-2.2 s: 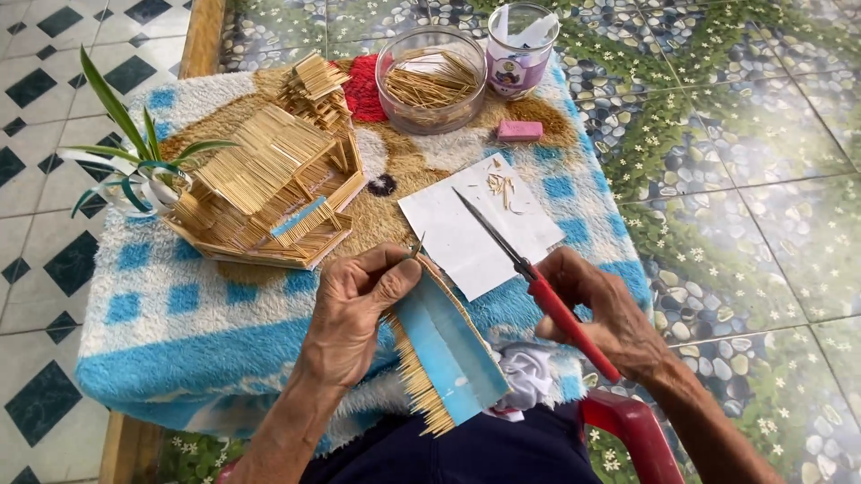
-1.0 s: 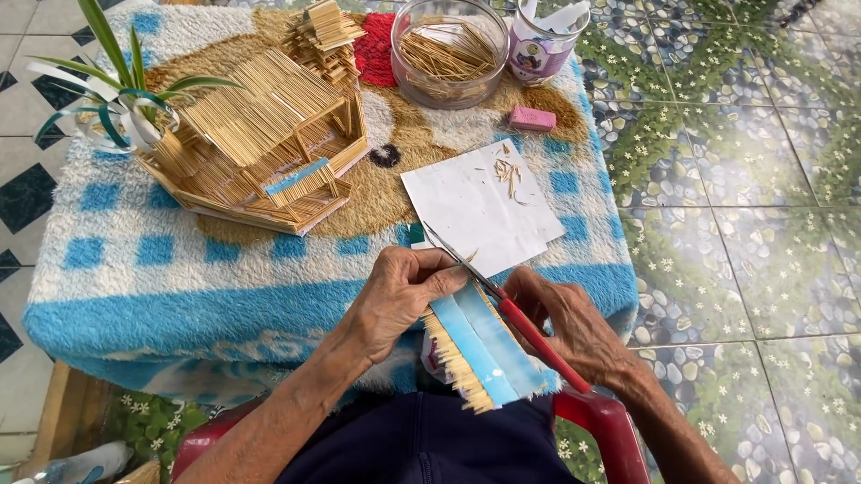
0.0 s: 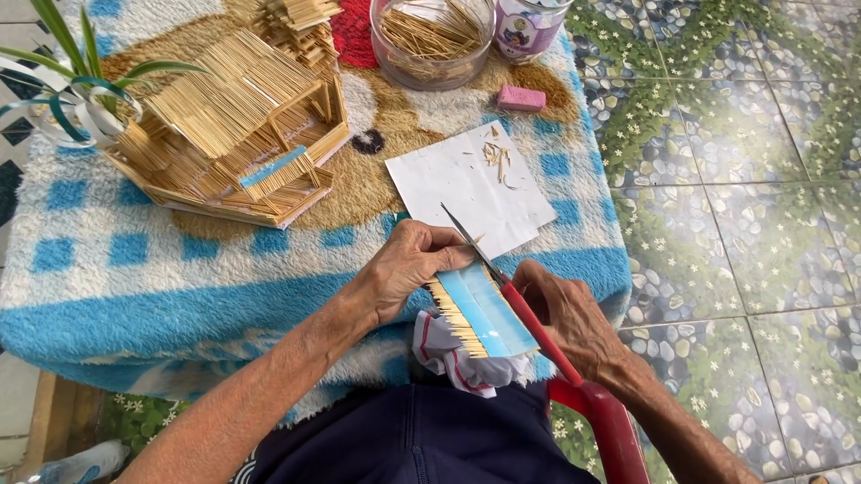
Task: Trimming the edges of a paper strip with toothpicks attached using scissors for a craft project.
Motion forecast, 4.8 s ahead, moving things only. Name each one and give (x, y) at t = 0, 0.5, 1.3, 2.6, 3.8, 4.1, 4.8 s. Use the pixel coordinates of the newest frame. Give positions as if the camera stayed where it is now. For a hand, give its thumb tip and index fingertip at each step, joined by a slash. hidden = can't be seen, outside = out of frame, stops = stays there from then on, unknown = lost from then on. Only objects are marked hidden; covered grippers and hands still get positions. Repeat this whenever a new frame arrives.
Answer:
red-handled scissors: (507, 288) (518, 272) (539, 207) stops
blue paper strip with toothpicks: (478, 312) (464, 301) (459, 284) (474, 298) (461, 259) stops
left hand: (482, 251)/(477, 264) (457, 242)/(456, 252) (397, 261)/(402, 240) (385, 264)/(386, 251) (404, 270)/(405, 241) (419, 276)/(417, 254) (418, 270)/(420, 266)
right hand: (502, 332)/(518, 305) (518, 304)/(529, 292) (504, 269)/(499, 261) (525, 283)/(519, 275) (567, 272)/(526, 230) (500, 282)/(489, 263) (500, 278)/(501, 258)

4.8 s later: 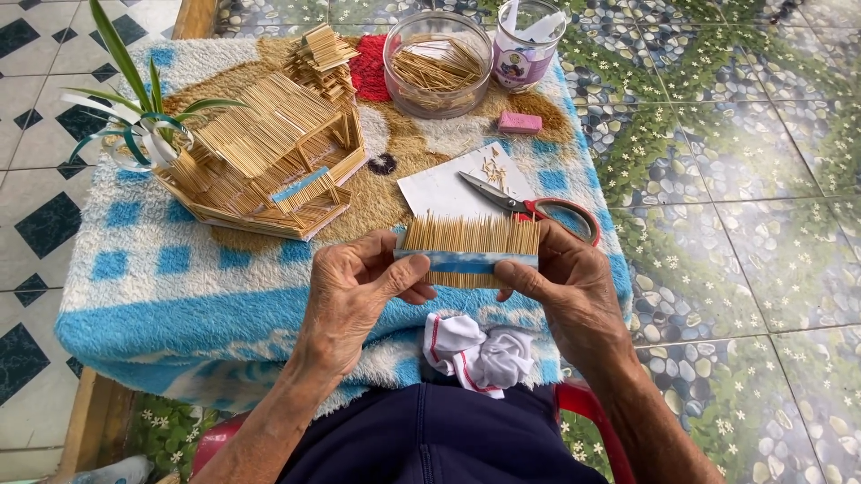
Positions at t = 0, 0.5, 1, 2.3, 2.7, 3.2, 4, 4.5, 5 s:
red-handled scissors: (527, 207) (527, 207) (527, 207) (527, 207) (527, 207) (527, 207) (527, 207) (530, 208) (547, 226)
blue paper strip with toothpicks: (468, 254) (467, 253) (465, 259) (459, 263) (450, 251) (473, 245) (431, 194) (439, 193) (426, 186)
left hand: (428, 260)/(430, 260) (435, 267)/(424, 250) (443, 268)/(421, 259) (441, 265)/(427, 256) (411, 253)/(414, 237) (412, 235)/(440, 238) (433, 197)/(422, 190) (460, 201)/(441, 184) (449, 201)/(436, 195)
right hand: (499, 267)/(500, 252) (499, 269)/(494, 249) (492, 276)/(492, 262) (500, 263)/(490, 268) (547, 247)/(564, 197) (522, 237)/(516, 228) (542, 199)/(556, 193) (546, 247)/(559, 222) (555, 263)/(562, 249)

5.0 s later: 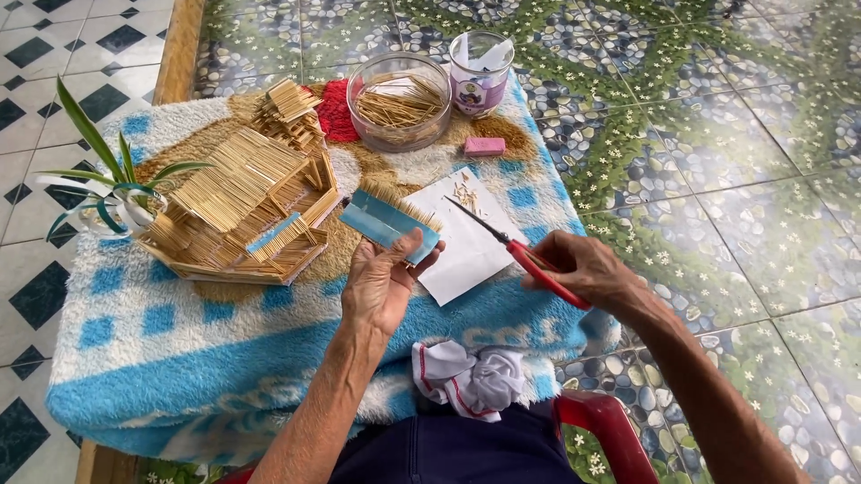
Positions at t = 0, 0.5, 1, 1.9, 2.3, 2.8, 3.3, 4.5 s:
red-handled scissors: (514, 247) (526, 239) (523, 256) (475, 289) (473, 292) (476, 308) (474, 302) (484, 301)
blue paper strip with toothpicks: (393, 223) (378, 228) (364, 231) (369, 240) (368, 240) (373, 241) (384, 235) (406, 241)
left hand: (417, 235)/(404, 230) (409, 242)/(402, 232) (411, 252)/(401, 236) (435, 272)/(415, 247) (435, 277)/(413, 255) (439, 281)/(415, 260) (438, 270)/(428, 259) (451, 268)/(440, 255)
right hand: (526, 282)/(534, 267) (512, 292)/(547, 231) (509, 323)/(542, 257) (469, 356)/(490, 286) (465, 366)/(486, 292) (471, 338)/(485, 317) (475, 333)/(486, 316) (473, 331)/(499, 315)

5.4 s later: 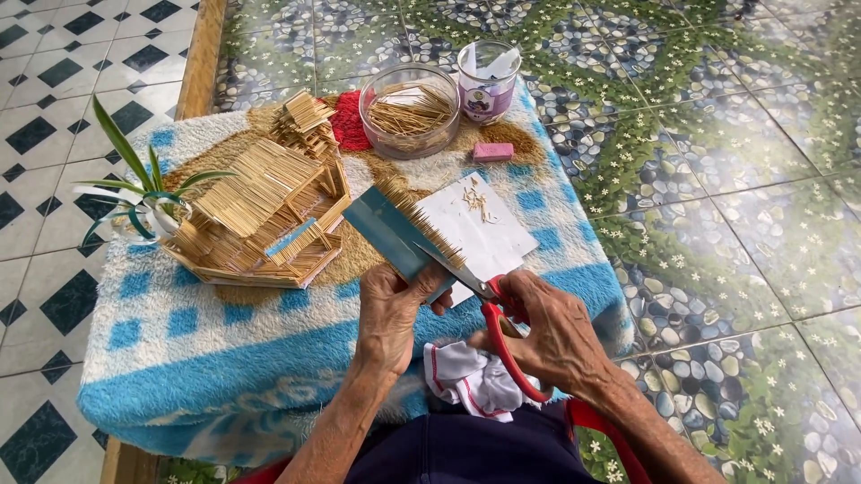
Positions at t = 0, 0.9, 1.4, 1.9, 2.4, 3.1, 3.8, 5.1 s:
red-handled scissors: (491, 297) (494, 299) (498, 295) (490, 269) (484, 240) stops
blue paper strip with toothpicks: (404, 239) (405, 240) (400, 245) (403, 213) (410, 185) (404, 190) (403, 188) (409, 196)
left hand: (451, 264)/(448, 280) (454, 270)/(458, 286) (458, 276)/(460, 295) (446, 241)/(448, 252) (450, 210)/(452, 230) (447, 209)/(444, 226) (446, 210)/(443, 227) (450, 220)/(446, 233)
right hand: (471, 338)/(496, 307) (490, 318)/(503, 303) (488, 321)/(507, 300) (483, 291)/(505, 277) (479, 261)/(499, 248) (484, 268)/(493, 250) (477, 264)/(492, 247) (469, 264)/(489, 249)

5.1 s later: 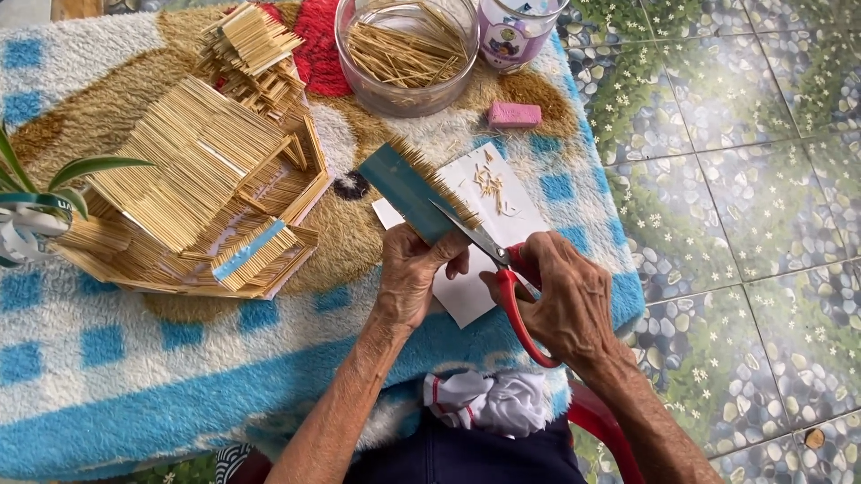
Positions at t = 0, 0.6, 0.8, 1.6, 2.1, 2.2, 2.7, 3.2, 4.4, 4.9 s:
blue paper strip with toothpicks: (417, 194) (424, 195) (421, 205) (420, 207) (420, 207) (419, 210) (426, 211) (424, 212) (414, 209) (409, 213)
right hand: (491, 288)/(519, 271) (498, 291)/(529, 271) (499, 288)/(526, 268) (490, 285)/(518, 253) (495, 291)/(528, 271) (496, 291)/(531, 274) (493, 286)/(521, 256) (506, 290)/(531, 269) (492, 288)/(527, 260) (496, 305)/(532, 279)

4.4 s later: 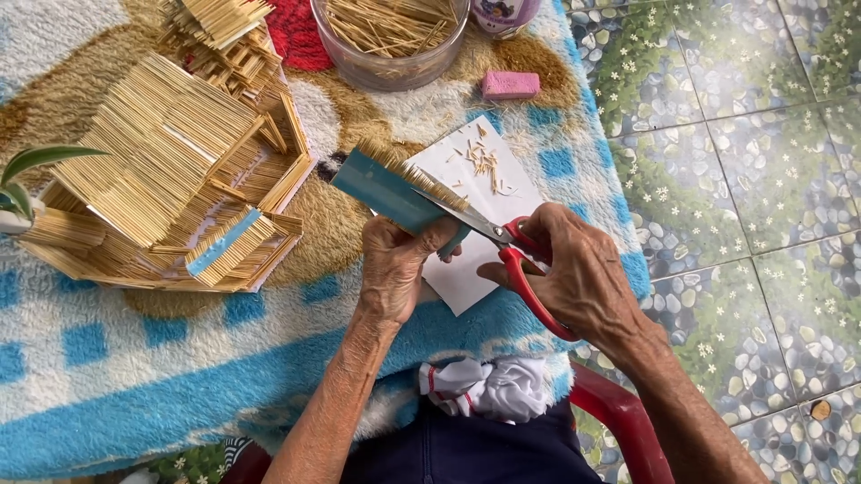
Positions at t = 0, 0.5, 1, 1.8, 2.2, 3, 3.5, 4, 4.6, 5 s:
red-handled scissors: (507, 239) (515, 250) (541, 261) (537, 262) (514, 252) (509, 258) (507, 258) (508, 265) (519, 256) (513, 242)
blue paper strip with toothpicks: (400, 192) (394, 197) (399, 202) (403, 194) (400, 186) (413, 195) stops
left hand: (459, 222)/(457, 231) (455, 211)/(453, 219) (448, 224)/(447, 227) (456, 222)/(453, 227) (457, 217)/(455, 220) (462, 227)/(463, 235) (467, 226)/(463, 238) (466, 228)/(462, 234) (455, 230)/(444, 219) (466, 225)/(454, 217)
right hand: (486, 274)/(523, 244) (490, 292)/(529, 263) (517, 303)/(546, 272) (515, 327)/(550, 261) (489, 317)/(532, 251) (487, 287)/(525, 262) (483, 289)/(522, 264) (484, 295)/(517, 268) (494, 290)/(531, 260) (487, 298)/(526, 248)

